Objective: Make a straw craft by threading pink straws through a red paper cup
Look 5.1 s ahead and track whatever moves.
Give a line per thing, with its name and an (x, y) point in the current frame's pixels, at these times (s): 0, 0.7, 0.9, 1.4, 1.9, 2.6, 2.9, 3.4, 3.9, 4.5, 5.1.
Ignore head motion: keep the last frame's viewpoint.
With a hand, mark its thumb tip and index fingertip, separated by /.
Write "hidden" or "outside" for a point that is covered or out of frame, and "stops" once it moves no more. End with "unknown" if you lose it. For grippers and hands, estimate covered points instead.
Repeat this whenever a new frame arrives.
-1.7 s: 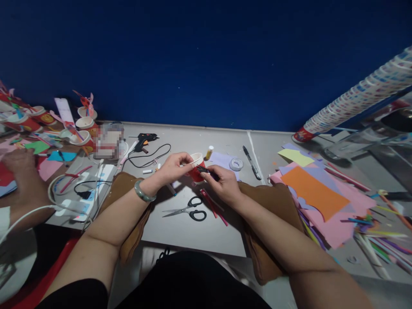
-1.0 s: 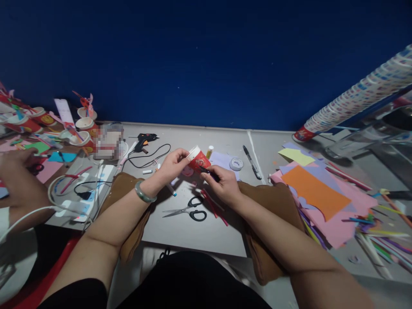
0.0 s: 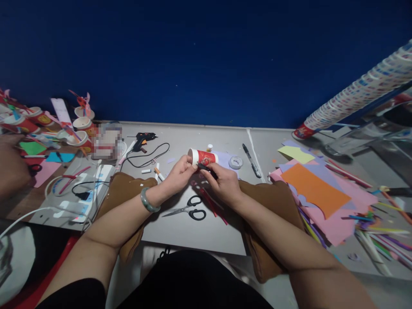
red paper cup: (203, 159) (204, 159) (204, 159) (204, 160) (192, 173) (196, 178) (199, 179) (199, 171) (198, 161) stops
small black snips: (205, 167) (206, 168) (206, 168) (207, 170) (210, 183) (218, 163) (215, 167) (221, 162) (209, 166) stops
left hand: (201, 163)/(195, 165) (202, 164)/(195, 164) (202, 164)/(195, 164) (203, 165)/(196, 162) (194, 166)/(184, 172) (197, 174)/(190, 174) (197, 175)/(196, 172) (199, 170)/(195, 169) (198, 164)/(198, 167) (199, 161)/(198, 170) (199, 162)/(196, 170)
right hand: (202, 170)/(202, 169) (202, 170)/(202, 171) (202, 170)/(202, 172) (203, 172)/(204, 175) (197, 189)/(199, 186) (205, 171)/(201, 157) (203, 169)/(208, 171) (210, 161)/(210, 157) (206, 169)/(206, 163) (205, 169)/(205, 166) (206, 169)/(204, 167)

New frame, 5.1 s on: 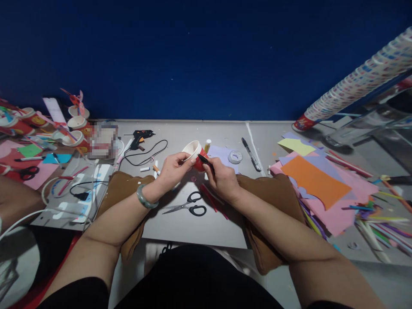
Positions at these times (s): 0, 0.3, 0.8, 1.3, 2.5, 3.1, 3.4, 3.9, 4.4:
red paper cup: (196, 155) (196, 159) (195, 164) (191, 172) (189, 178) stops
small black snips: (206, 161) (206, 162) (206, 163) (202, 165) (200, 168) stops
left hand: (198, 158)/(194, 166) (196, 159)/(192, 164) (197, 158)/(190, 165) (191, 163)/(186, 168) (190, 168)/(185, 171) stops
right hand: (205, 165)/(203, 163) (205, 166)/(205, 167) (204, 165)/(205, 164) (202, 169)/(202, 167) (202, 172)/(203, 170) stops

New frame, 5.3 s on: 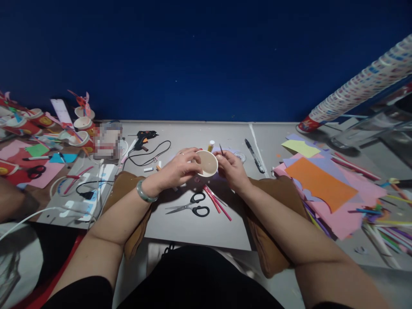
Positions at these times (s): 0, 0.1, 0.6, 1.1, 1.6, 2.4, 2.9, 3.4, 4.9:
small black snips: (221, 151) (223, 151) (217, 160) (215, 166) (219, 167) (221, 175) (225, 170) (223, 171) (226, 179)
left hand: (197, 172)/(202, 174) (196, 171)/(201, 173) (194, 165)/(190, 165) (199, 161)/(197, 163) (203, 173)/(197, 143) (204, 180)/(201, 149) (204, 178)/(203, 152) (204, 181)/(202, 154) (204, 184)/(203, 159)
right hand: (216, 154)/(213, 156) (217, 154)/(215, 156) (208, 171)/(210, 166) (199, 175)/(215, 170) (200, 176)/(218, 169) (202, 177)/(220, 172) (205, 177)/(221, 169) (201, 178)/(220, 170) (205, 182)/(223, 175)

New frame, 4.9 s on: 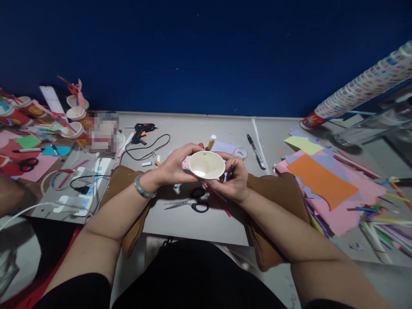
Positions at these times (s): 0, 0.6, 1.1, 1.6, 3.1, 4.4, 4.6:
red paper cup: (207, 166) (207, 167) (207, 168) (207, 165) (207, 171) (196, 157) (196, 155)
small black snips: (228, 176) (229, 176) (228, 178) (228, 175) (230, 180) (214, 164) (210, 165)
left hand: (205, 181)/(204, 154) (206, 181)/(207, 157) (207, 183)/(209, 157) (205, 181)/(205, 152) (208, 188)/(213, 160) (193, 150)/(194, 153) (192, 152)/(191, 157)
right hand: (206, 179)/(225, 172) (207, 180)/(225, 173) (207, 181)/(226, 175) (207, 177)/(227, 173) (208, 183)/(224, 176) (205, 166)/(210, 169) (202, 168)/(206, 168)

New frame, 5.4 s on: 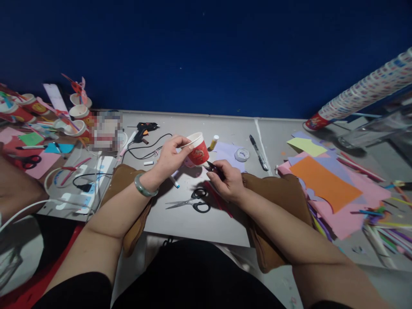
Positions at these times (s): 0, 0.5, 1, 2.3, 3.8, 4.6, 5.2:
red paper cup: (197, 149) (210, 150) (212, 148) (204, 147) (208, 149) stops
left hand: (193, 145)/(190, 148) (199, 155)/(193, 154) (204, 154)/(196, 157) (203, 158)/(197, 163) stops
right hand: (207, 173)/(208, 169) (209, 163)/(203, 172) stops

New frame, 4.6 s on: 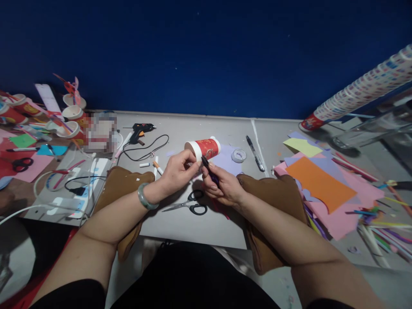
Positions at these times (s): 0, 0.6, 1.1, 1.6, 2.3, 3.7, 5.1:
red paper cup: (203, 149) (204, 151) (194, 159) (197, 167) (196, 169) (191, 177) (189, 175)
left hand: (201, 162)/(193, 166) (201, 161)/(193, 165) (189, 148)/(189, 152) (194, 155)/(191, 161) (195, 156)/(191, 162) (193, 160)/(188, 164) (192, 157)/(187, 163)
right hand: (206, 161)/(204, 173) (206, 162)/(205, 172) (205, 169)/(208, 168) (204, 167)/(207, 166) (205, 166)/(207, 166) (203, 172)/(206, 174) (204, 172)/(207, 171)

